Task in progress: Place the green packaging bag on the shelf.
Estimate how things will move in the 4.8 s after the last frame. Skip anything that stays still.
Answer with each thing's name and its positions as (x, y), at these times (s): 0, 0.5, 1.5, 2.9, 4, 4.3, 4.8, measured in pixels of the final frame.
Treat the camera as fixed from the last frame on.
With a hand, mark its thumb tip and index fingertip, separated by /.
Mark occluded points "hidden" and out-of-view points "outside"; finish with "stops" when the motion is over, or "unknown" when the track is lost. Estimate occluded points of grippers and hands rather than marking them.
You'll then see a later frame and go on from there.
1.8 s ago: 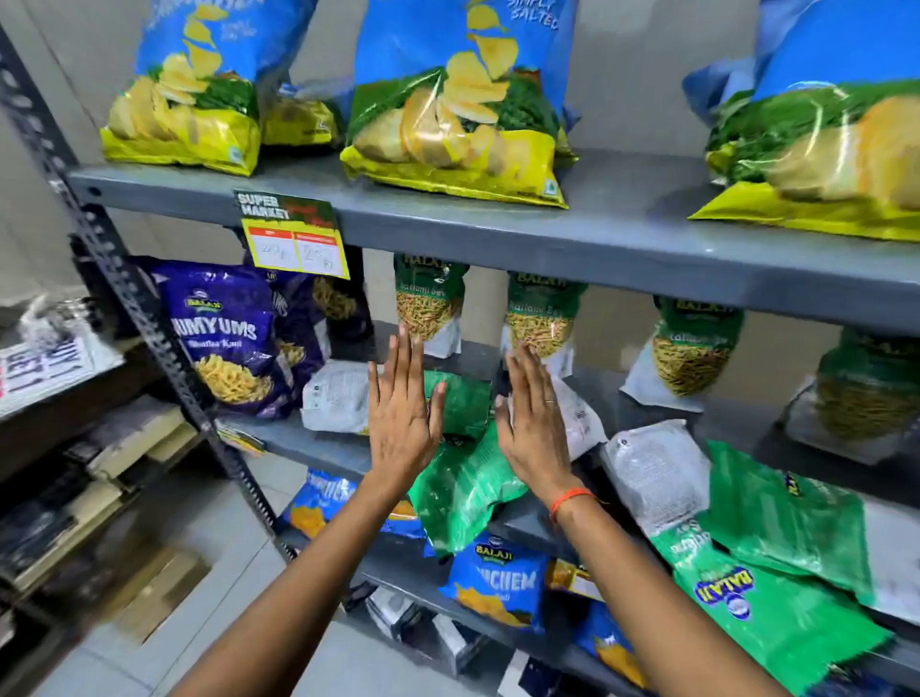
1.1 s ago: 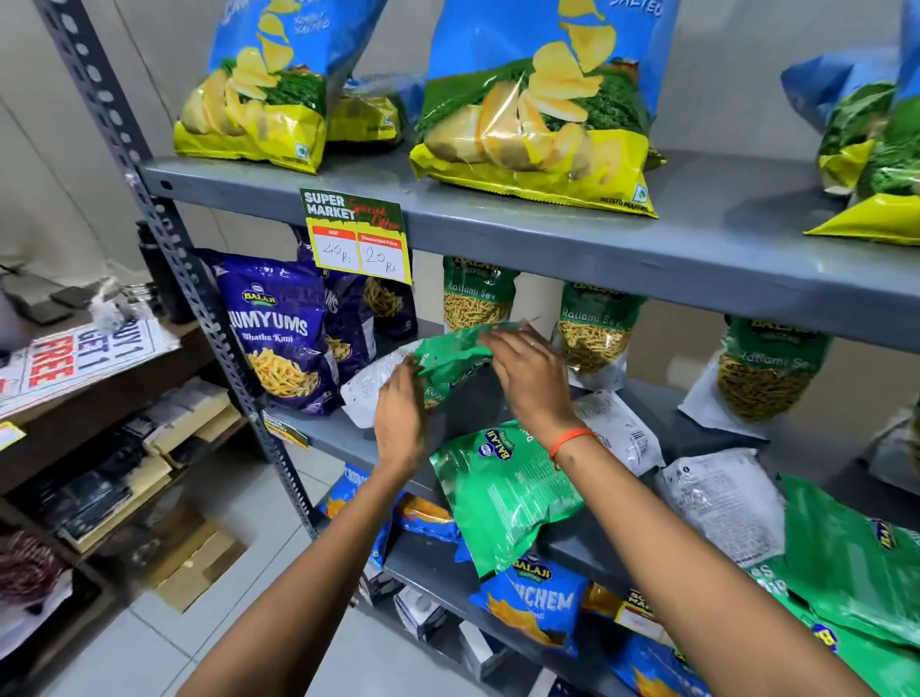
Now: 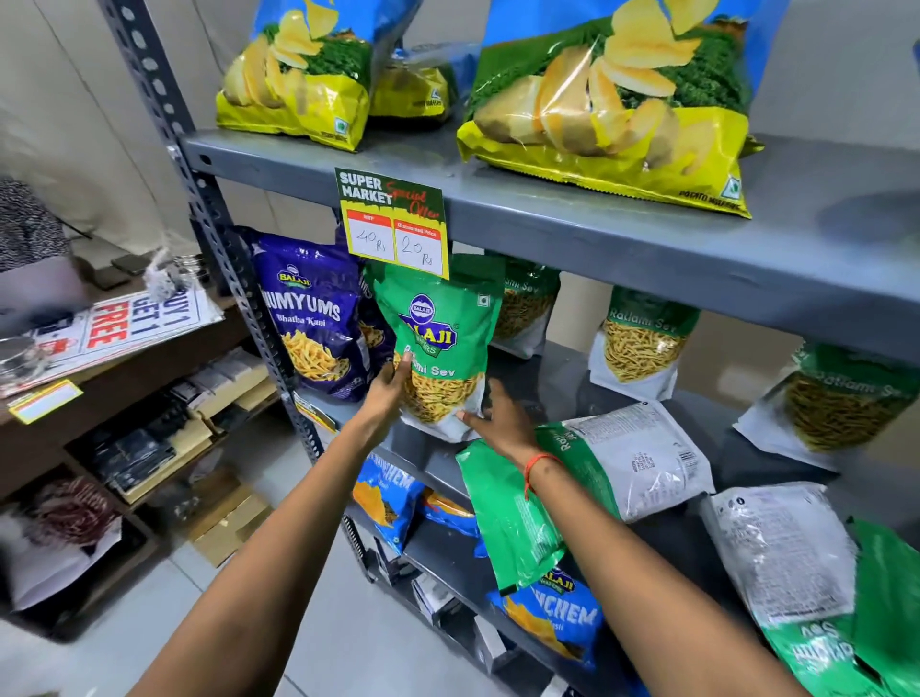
green Ratlami Sev bag: (582, 476) (565, 485) (628, 395) (598, 413) stops
green Ratlami Sev bag: (802, 606) (802, 606) (802, 606) (805, 657) (878, 474) (843, 465) (863, 490)
left hand: (412, 349)/(398, 360) (442, 443)/(438, 456) (544, 443)/(533, 401) (706, 564)/(705, 541) (775, 446)/(777, 453) (753, 443)/(758, 448) (817, 541)/(768, 480)
right hand: (457, 416)/(475, 385) (543, 498)/(555, 456) (688, 412)/(684, 411) (775, 516)/(778, 496) outside outside (844, 574)/(867, 532)

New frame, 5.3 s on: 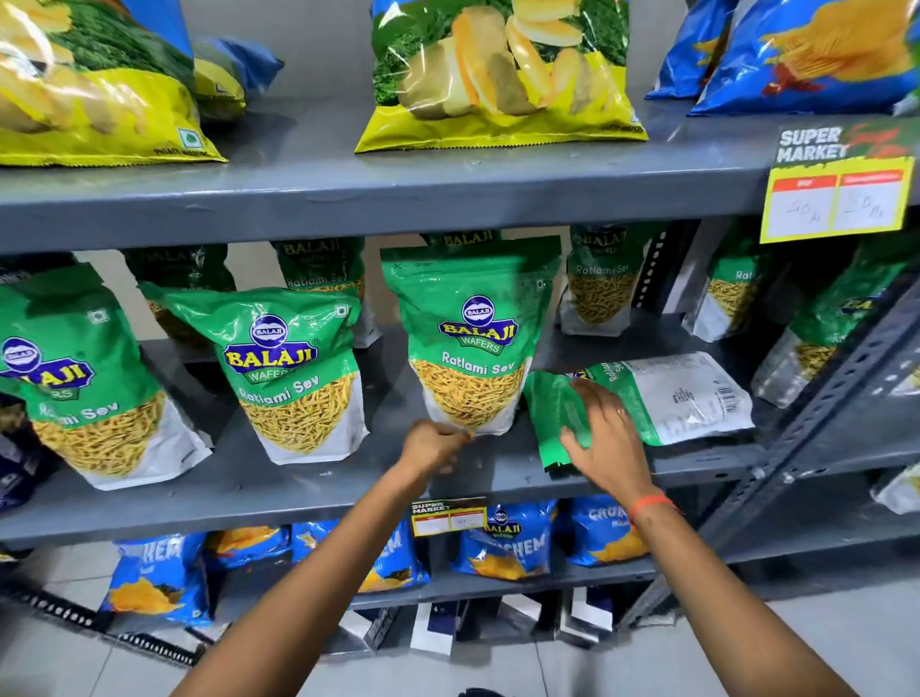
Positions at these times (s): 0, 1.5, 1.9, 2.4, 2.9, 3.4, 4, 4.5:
green Ratlami Sev bag: (280, 371) (280, 371) (280, 371) (280, 371) (280, 371) (280, 371) (280, 371) (319, 362)
green Ratlami Sev bag: (473, 338) (473, 338) (473, 338) (473, 338) (471, 338) (503, 337) (522, 345) (522, 345)
green Ratlami Sev bag: (640, 405) (628, 329) (658, 338) (668, 330) (667, 338) stops
left hand: (478, 434)/(474, 444) (613, 356)/(591, 333) (643, 364)/(619, 347) (574, 351)/(566, 356) (468, 388)/(440, 368) (480, 384)/(442, 364) (287, 405)/(232, 412) (317, 418)/(278, 399)
right hand: (569, 436)/(576, 393) (676, 337)/(664, 341) (719, 369)/(707, 372) (666, 334)/(651, 345) (494, 385)/(502, 369) (538, 368)/(554, 358) (331, 415)/(363, 380) (335, 425)/(362, 388)

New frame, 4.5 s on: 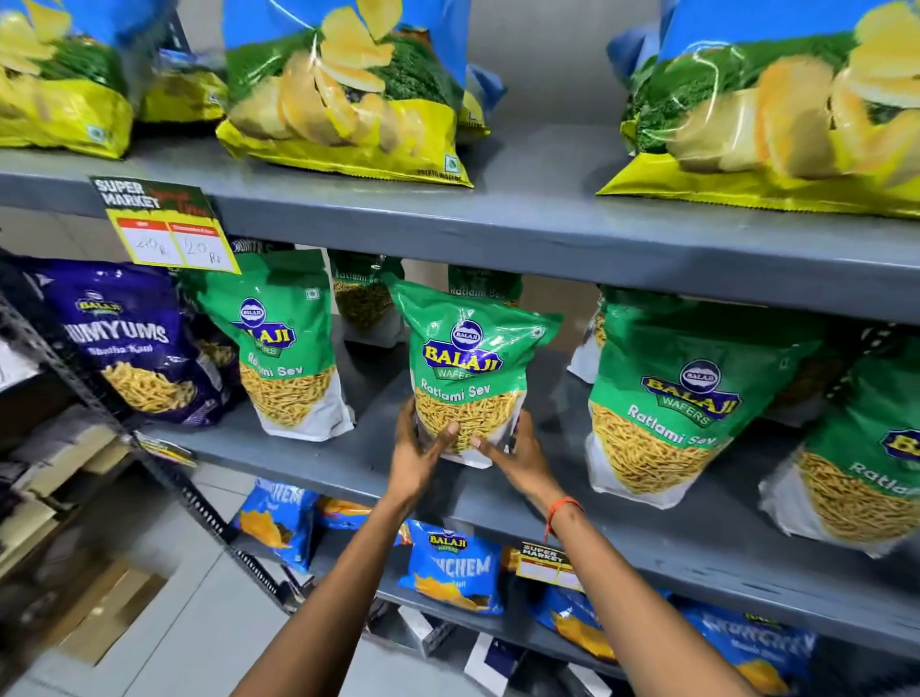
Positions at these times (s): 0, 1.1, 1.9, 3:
left hand: (456, 428)/(423, 398) (376, 317)/(380, 310) (211, 337)/(204, 334) (233, 361)/(243, 360)
right hand: (470, 440)/(499, 409) (525, 343)/(529, 330) (337, 360)/(342, 354) (305, 420)/(328, 379)

